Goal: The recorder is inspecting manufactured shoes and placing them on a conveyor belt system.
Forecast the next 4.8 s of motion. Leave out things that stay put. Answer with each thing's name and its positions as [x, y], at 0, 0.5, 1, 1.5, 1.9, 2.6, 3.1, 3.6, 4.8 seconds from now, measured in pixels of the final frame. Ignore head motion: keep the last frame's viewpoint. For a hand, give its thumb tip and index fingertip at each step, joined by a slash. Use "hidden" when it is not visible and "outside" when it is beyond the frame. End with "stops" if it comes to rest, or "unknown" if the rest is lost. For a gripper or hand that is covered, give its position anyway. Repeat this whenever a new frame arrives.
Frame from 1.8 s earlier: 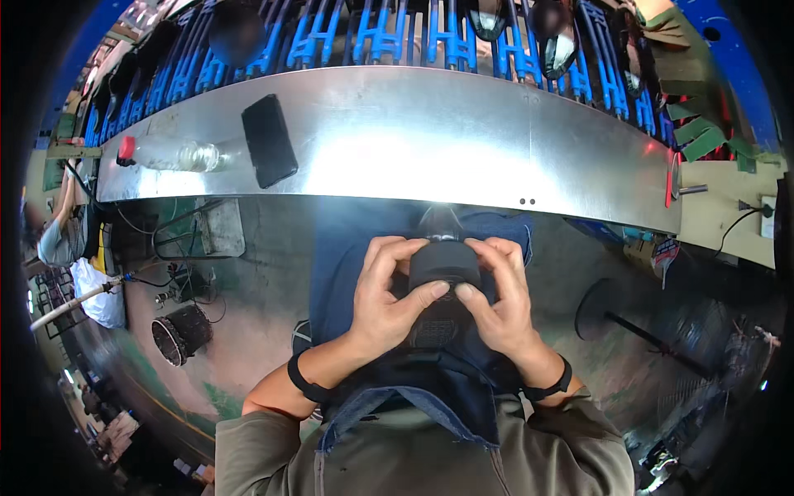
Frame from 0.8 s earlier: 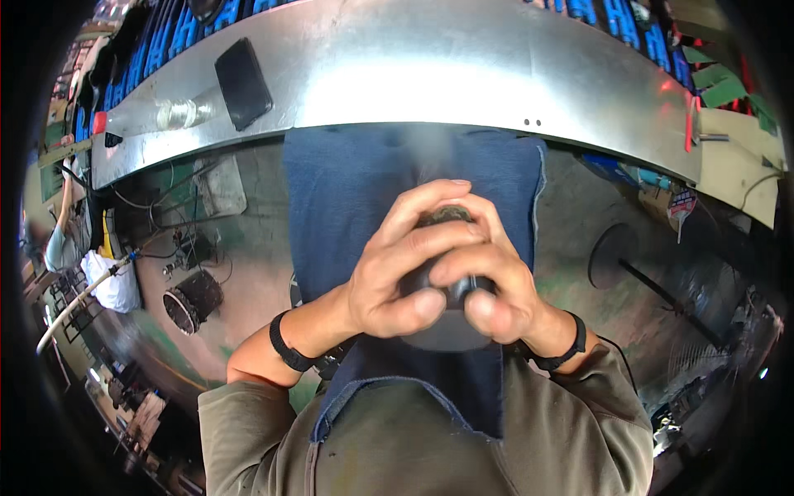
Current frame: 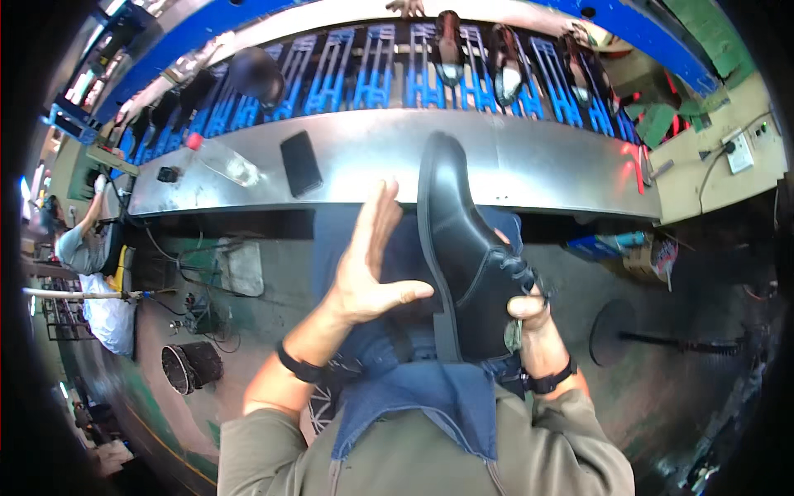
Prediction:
black leather lace-up shoe: [469, 254] [434, 255] [426, 251] [445, 253] [442, 242] [492, 282] [492, 269] [338, 76] hidden
black leather lace-up shoe: [449, 47] [449, 47] [449, 47] [449, 47] [449, 47] [449, 47] [449, 47] [449, 47] [502, 153]
left hand: [437, 292]/[389, 185] [423, 266]/[380, 196] [424, 259]/[414, 221] [449, 227]/[436, 185] [448, 206]/[435, 183] [422, 302]/[425, 257] [459, 295]/[482, 245] [335, 54]/[327, 61] [416, 224]/[401, 207]
right hand: [518, 306]/[479, 234] [457, 328]/[465, 238] [441, 267]/[455, 214] [450, 232]/[461, 185] [447, 213]/[456, 186] [552, 278]/[531, 261] [547, 252]/[519, 249] [435, 81]/[453, 65] [502, 173]/[514, 138]

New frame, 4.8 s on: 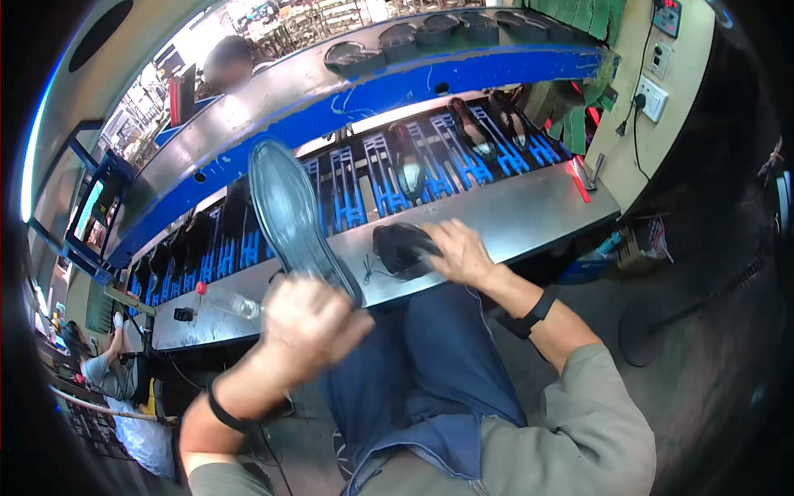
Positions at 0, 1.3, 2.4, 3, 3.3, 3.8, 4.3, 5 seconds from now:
black leather lace-up shoe: [407, 249] [375, 393] [383, 393] [392, 398] [393, 395] [401, 385] [434, 362] [387, 346]
black rubber shoe sole: [298, 226] [317, 374] [340, 373] [348, 378] [352, 394] [362, 382] [395, 359] [357, 352]
left hand: [359, 321]/[341, 313] [279, 343]/[326, 336] [315, 359]/[364, 346] [326, 371]/[374, 354] [377, 405]/[360, 350] [391, 380]/[342, 335] [405, 369]/[379, 318] [377, 351]/[347, 309]
right hand: [431, 257]/[428, 227] [393, 376]/[371, 382] [413, 381]/[389, 382] [422, 382]/[395, 386] [423, 380]/[397, 385] [428, 370]/[400, 377] [452, 330]/[416, 343] [412, 339]/[392, 338]

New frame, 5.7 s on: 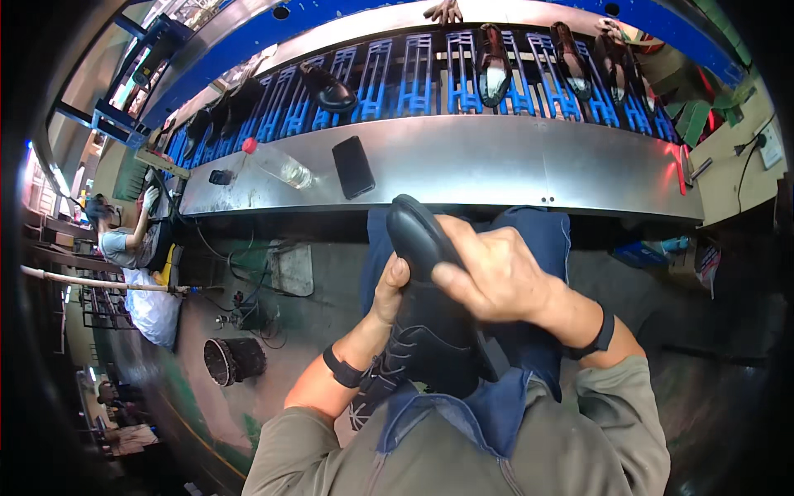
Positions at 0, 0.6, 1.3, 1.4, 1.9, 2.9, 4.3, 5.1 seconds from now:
black leather lace-up shoe: [428, 304] [439, 299] [448, 324] [447, 323] [445, 314] [470, 268] [489, 223] [498, 290]
black rubber shoe sole: [469, 304] [483, 300] [495, 318] [493, 316] [479, 295] hidden [489, 248] [499, 319]
left hand: [395, 261]/[439, 237] [403, 257]/[454, 242] [442, 270]/[416, 193] [441, 270]/[420, 195] [432, 246]/[421, 196] [437, 210]/[446, 206] [490, 229]/[485, 202] [478, 290]/[495, 244]
right hand: [439, 265]/[440, 220] [493, 354]/[494, 301] [462, 253]/[451, 226] [463, 258]/[452, 231] [464, 314]/[453, 235] [473, 308]/[491, 272] [500, 231]/[507, 204] [533, 288]/[486, 279]

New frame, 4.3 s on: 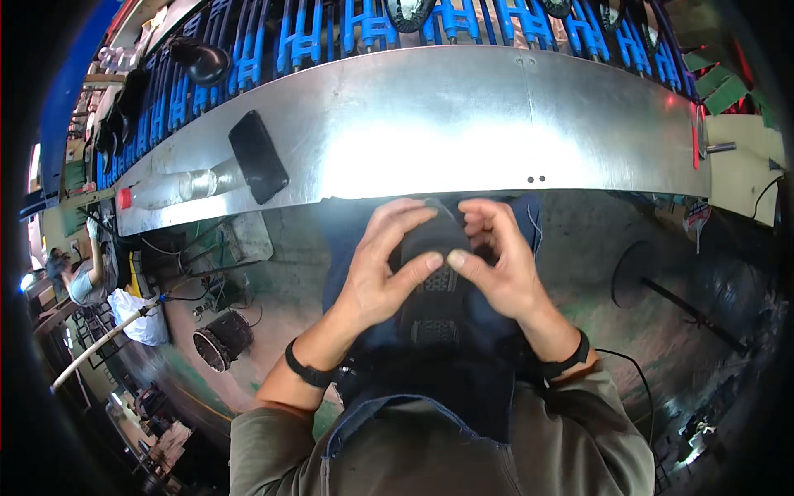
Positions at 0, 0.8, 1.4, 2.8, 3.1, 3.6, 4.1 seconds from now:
black leather lace-up shoe: [434, 248] [438, 426] [426, 380] [278, 38] [273, 27] hidden hidden
black leather lace-up shoe: [408, 10] [408, 10] [408, 10] [408, 10] outside [523, 118] [520, 116]
black rubber shoe sole: [435, 291] [444, 420] [470, 360] hidden hidden hidden hidden
left hand: [437, 261]/[428, 216] [412, 414]/[440, 314] [345, 333]/[365, 264] [277, 18]/[265, 24] [294, 51]/[274, 26] unknown
right hand: [452, 258]/[462, 209] [483, 413]/[427, 377] [410, 270]/[405, 192] [383, 18]/outside [396, 3]/outside [549, 191]/[581, 162] [543, 194]/[576, 170]

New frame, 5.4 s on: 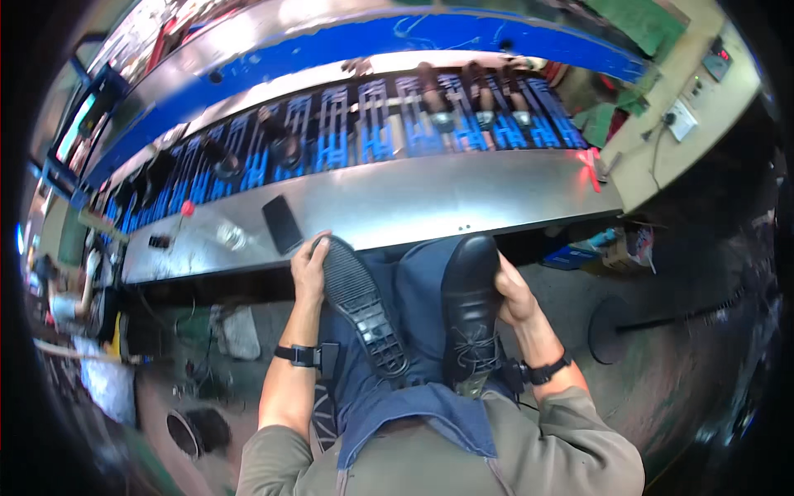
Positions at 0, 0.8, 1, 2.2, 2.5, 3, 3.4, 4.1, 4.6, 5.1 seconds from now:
black leather lace-up shoe: [471, 310] [411, 324] [409, 330] [415, 321] [418, 320] [448, 294] [460, 299] [372, 299] [386, 318] [398, 312]
black rubber shoe sole: [362, 304] [352, 289] [368, 287] [377, 296] [369, 316] [404, 293] [419, 288] [419, 277] [420, 297] [435, 302]
left hand: [322, 243]/[329, 238] [302, 253]/[367, 238] [325, 269]/[390, 257] [349, 285]/[409, 269] [417, 325]/[395, 264] [446, 322]/[386, 239] [454, 309]/[427, 234] [351, 262]/[375, 252] [359, 277]/[386, 268] [358, 258]/[398, 265]
right hand: [485, 279]/[462, 262] [450, 313]/[413, 308] [448, 319]/[408, 316] [453, 313]/[414, 319] [450, 317]/[413, 319] [468, 284]/[427, 294] [455, 288]/[433, 293] [418, 309]/[425, 299] [390, 303]/[397, 250] [436, 349]/[428, 310]

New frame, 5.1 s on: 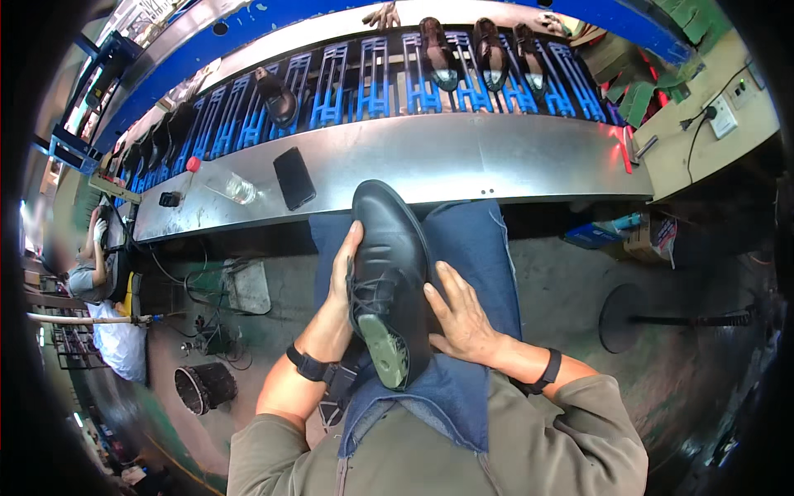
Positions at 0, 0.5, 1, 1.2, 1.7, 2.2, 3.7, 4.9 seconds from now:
black leather lace-up shoe: [390, 283] [382, 248] [413, 221] [413, 210] [415, 196] [432, 247] [375, 247] [424, 240]
black rubber shoe sole: [433, 275] [384, 296] [415, 263] [414, 243] [416, 222] [432, 279] [424, 239] hidden
left hand: [355, 220]/[399, 230] [337, 295]/[356, 246] [415, 256]/[399, 224] [414, 231]/[402, 209] [417, 213]/[412, 189] [427, 252]/[445, 230] [348, 241]/[377, 224] [433, 216]/[412, 182]
right hand: [433, 324]/[425, 282] [374, 252]/[378, 169] [435, 227]/[436, 195] [424, 231]/[430, 201] [429, 216]/[440, 176] [446, 261]/[423, 249] [397, 263]/[420, 202] [429, 200]/[432, 174]

